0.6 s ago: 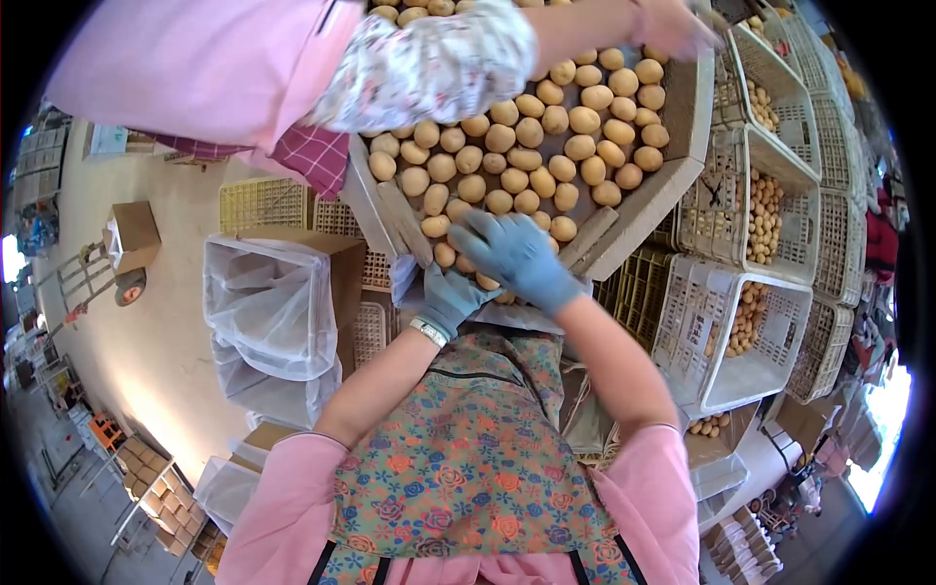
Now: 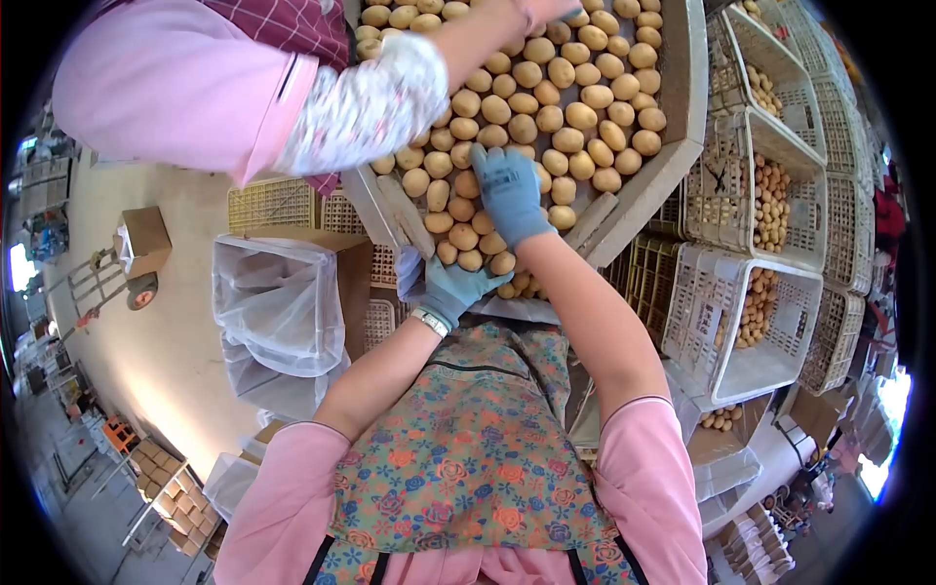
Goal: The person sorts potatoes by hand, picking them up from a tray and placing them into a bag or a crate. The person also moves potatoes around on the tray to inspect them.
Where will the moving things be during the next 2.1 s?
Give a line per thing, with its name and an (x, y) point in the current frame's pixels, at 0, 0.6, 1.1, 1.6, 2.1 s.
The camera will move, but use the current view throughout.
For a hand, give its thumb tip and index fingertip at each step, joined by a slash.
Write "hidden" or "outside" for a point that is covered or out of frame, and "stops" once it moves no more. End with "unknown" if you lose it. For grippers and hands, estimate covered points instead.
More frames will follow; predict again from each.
left hand: (507, 266)/(480, 226) (472, 244)/(486, 223) (437, 246)/(451, 233) (441, 236)/(474, 219) (452, 235)/(476, 224)
right hand: (487, 170)/(482, 163) (712, 292)/(713, 275) (466, 247)/(451, 217) (452, 251)/(457, 218) (517, 223)/(536, 196)

